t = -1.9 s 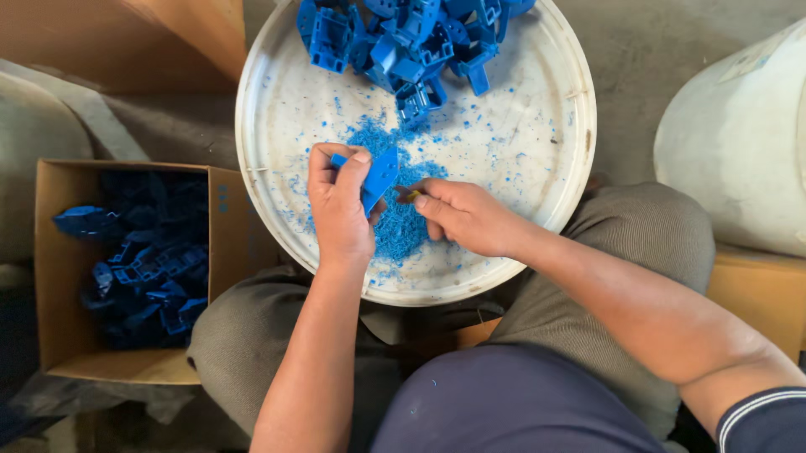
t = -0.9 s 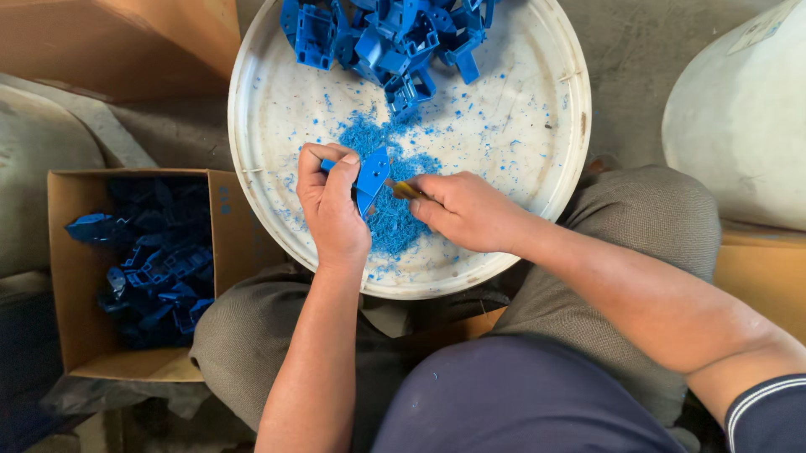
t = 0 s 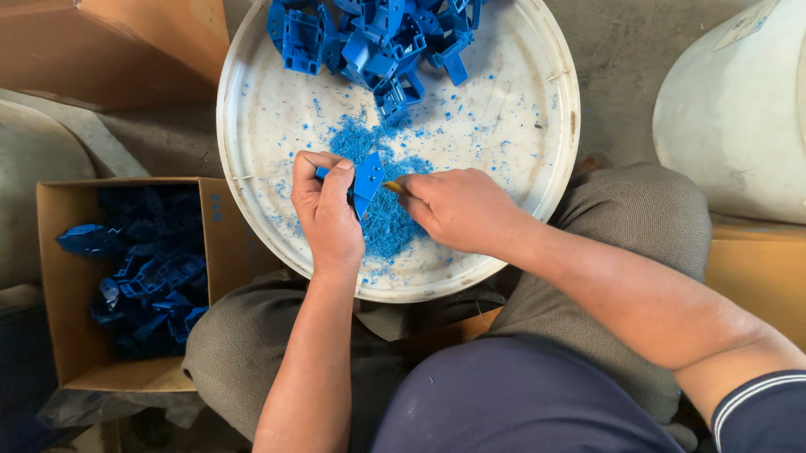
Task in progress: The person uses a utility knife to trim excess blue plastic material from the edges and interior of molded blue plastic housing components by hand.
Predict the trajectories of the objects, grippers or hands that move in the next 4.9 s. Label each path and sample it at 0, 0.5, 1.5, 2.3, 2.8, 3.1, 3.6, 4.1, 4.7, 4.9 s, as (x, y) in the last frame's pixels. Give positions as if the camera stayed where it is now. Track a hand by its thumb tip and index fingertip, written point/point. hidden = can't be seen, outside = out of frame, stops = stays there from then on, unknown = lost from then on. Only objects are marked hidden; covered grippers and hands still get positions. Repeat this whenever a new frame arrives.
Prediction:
yellow utility knife: (395, 187) (406, 198) (405, 170) (389, 218) (394, 217) (433, 192) (423, 159) (414, 145) (400, 197) (400, 196)
blue plastic housing: (363, 182) (356, 181) (361, 179) (364, 185) (364, 190) (369, 182) (350, 167) (356, 175) (367, 191) (369, 191)
left hand: (344, 164)/(339, 174) (339, 163)/(334, 169) (343, 164)/(343, 149) (350, 164)/(344, 171) (353, 171)/(342, 177) (361, 174)/(349, 184) (332, 149)/(328, 159) (372, 196)/(354, 149) (398, 222)/(382, 163) (401, 221)/(388, 164)
right hand: (404, 203)/(404, 196) (414, 217)/(414, 207) (412, 186)/(401, 181) (397, 230)/(407, 237) (404, 231)/(417, 230) (451, 208)/(449, 200) (423, 176)/(433, 173) (417, 164)/(406, 146) (406, 204)/(402, 188) (406, 205)/(406, 187)

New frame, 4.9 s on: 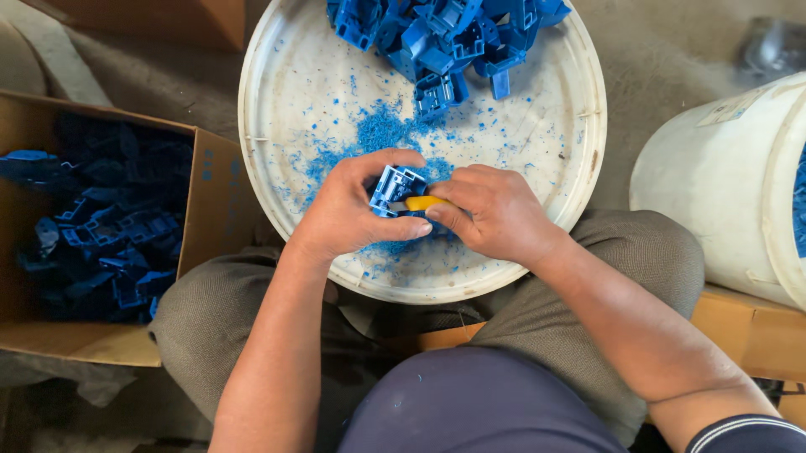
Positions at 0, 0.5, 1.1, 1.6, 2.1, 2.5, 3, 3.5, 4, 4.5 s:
yellow utility knife: (424, 204) (420, 193) (420, 186) (427, 178) (430, 191) (426, 186) (428, 187) (427, 190) (424, 188) (431, 181)
blue plastic housing: (397, 193) (396, 183) (395, 182) (388, 176) (397, 187) stops
left hand: (424, 231)/(420, 169) (435, 210)/(414, 167) (436, 198)/(410, 161) (436, 202)/(398, 149) (437, 221)/(414, 163) (436, 212)/(415, 162) (427, 205)/(410, 157) (429, 210)/(413, 163) (433, 205)/(413, 162) (420, 201)/(409, 157)
right hand: (429, 215)/(432, 196) (438, 203)/(433, 184) (442, 200)/(433, 178) (439, 189)/(433, 178) (439, 204)/(439, 183) (438, 197)/(438, 185) (438, 191)/(434, 191) (434, 198)/(434, 189) (437, 197)/(436, 186) (442, 182)/(445, 189)

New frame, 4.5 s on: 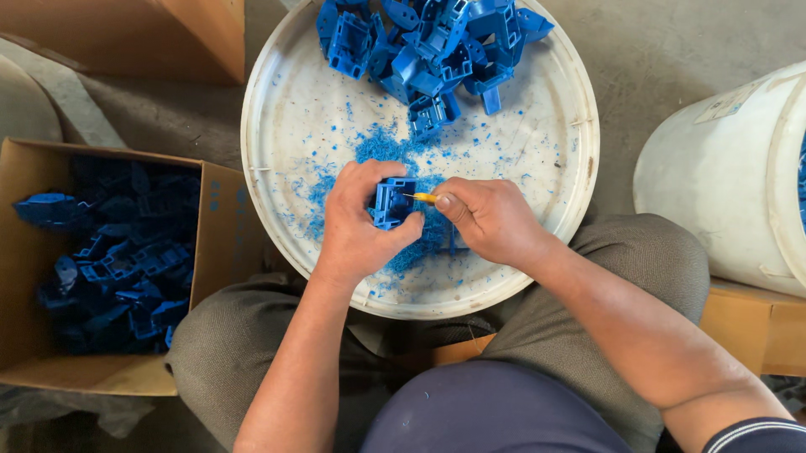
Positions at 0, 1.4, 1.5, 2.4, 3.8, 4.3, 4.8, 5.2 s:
left hand: (416, 218)/(402, 177) (431, 220)/(408, 185) (437, 217)/(401, 182) (441, 216)/(403, 178) (438, 220)/(406, 177) (442, 212)/(401, 172) (436, 220)/(401, 175) (434, 220)/(401, 176)
right hand: (435, 198)/(439, 204) (431, 210)/(424, 182) (439, 206)/(423, 177) (430, 200)/(437, 207) (433, 202)/(433, 197) (439, 201)/(434, 200) (439, 206)/(432, 195) (441, 208)/(429, 193)

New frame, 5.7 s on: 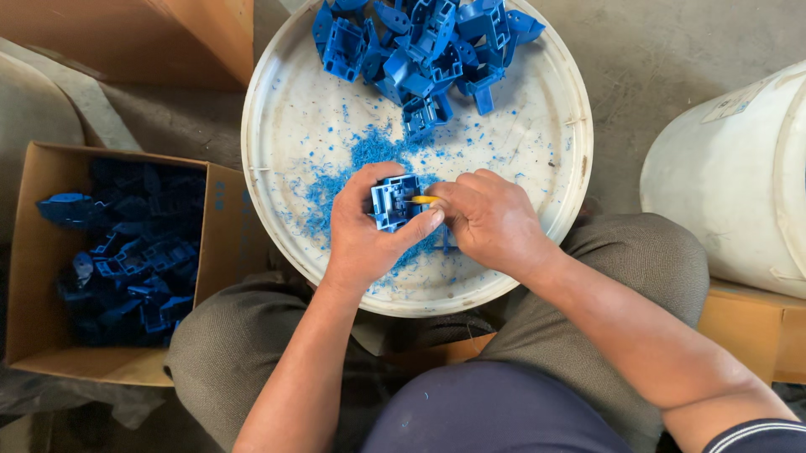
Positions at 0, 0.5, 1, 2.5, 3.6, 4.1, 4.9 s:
yellow utility knife: (426, 200) (424, 211) (425, 214) (422, 215) (434, 208) (481, 165) (472, 224)
blue plastic housing: (395, 201) (398, 209) (398, 211) (398, 216) (385, 214) (369, 221) (408, 261)
left hand: (435, 217)/(400, 178) (422, 228)/(409, 186) (424, 232)/(409, 188) (424, 234)/(413, 196) (424, 239)/(395, 191) (403, 230)/(363, 195) (428, 274)/(400, 232)
right hand: (445, 209)/(434, 196) (430, 215)/(429, 211) (433, 222)/(433, 209) (430, 220)/(433, 220) (436, 217)/(434, 210) (476, 179)/(464, 174) (460, 247)/(449, 231)

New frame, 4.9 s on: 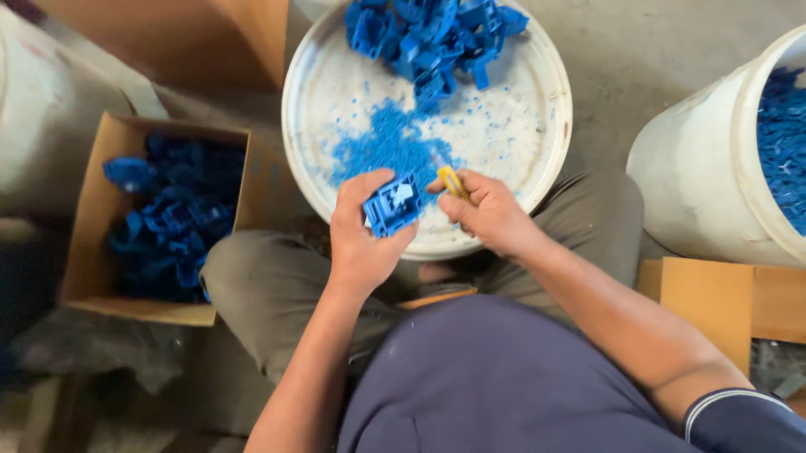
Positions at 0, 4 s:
left hand: (411, 220)/(386, 178) outside
right hand: (441, 202)/(432, 192) (496, 169)/(501, 162)

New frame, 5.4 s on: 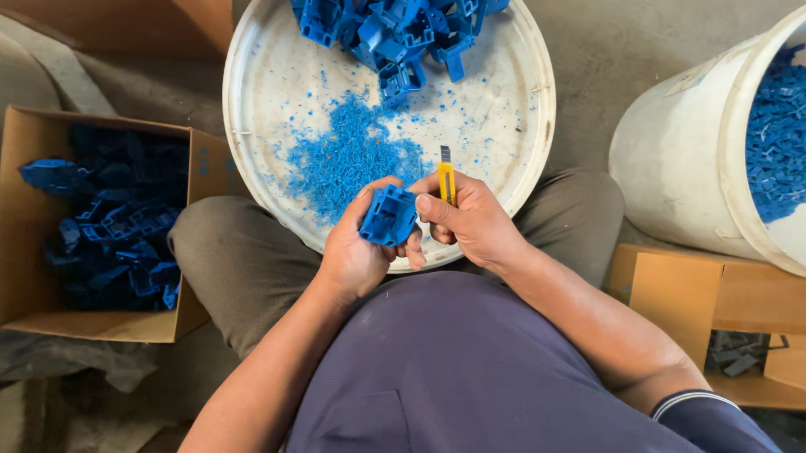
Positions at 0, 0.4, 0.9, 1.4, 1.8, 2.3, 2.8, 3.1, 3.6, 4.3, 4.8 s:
yellow utility knife: (447, 181) (451, 173) (420, 196) (427, 210) (428, 197) (413, 203) (425, 223) (417, 201) (481, 151) (493, 9) (479, 148)
blue plastic housing: (388, 216) (389, 206) (373, 207) (385, 216) (385, 218) (384, 218) (380, 214) (379, 216) (148, 221) hidden hidden
blue plastic piece with pointed flange: (496, 4) (496, 4) (496, 4) (496, 4) (496, 4) (496, 4) (496, 4) (496, 4) (496, 4) (487, 2) (455, 141)
left hand: (365, 190)/(397, 184) (369, 195)/(383, 175) (386, 216)/(369, 179) (391, 226)/(378, 187) (387, 228)/(379, 193) (384, 228)/(368, 210) (375, 225)/(360, 208) (376, 228)/(360, 205) (193, 218)/(176, 215) (236, 213)/(218, 224) (262, 207)/(243, 207)
right hand: (423, 201)/(415, 202) (437, 184)/(424, 184) (421, 201)/(409, 182) (404, 229)/(405, 201) (410, 208)/(413, 211) (413, 204)/(415, 199) (415, 224)/(422, 224) (417, 206)/(416, 200) (465, 152)/(471, 139) (487, 23)/outside (455, 162)/(469, 151)

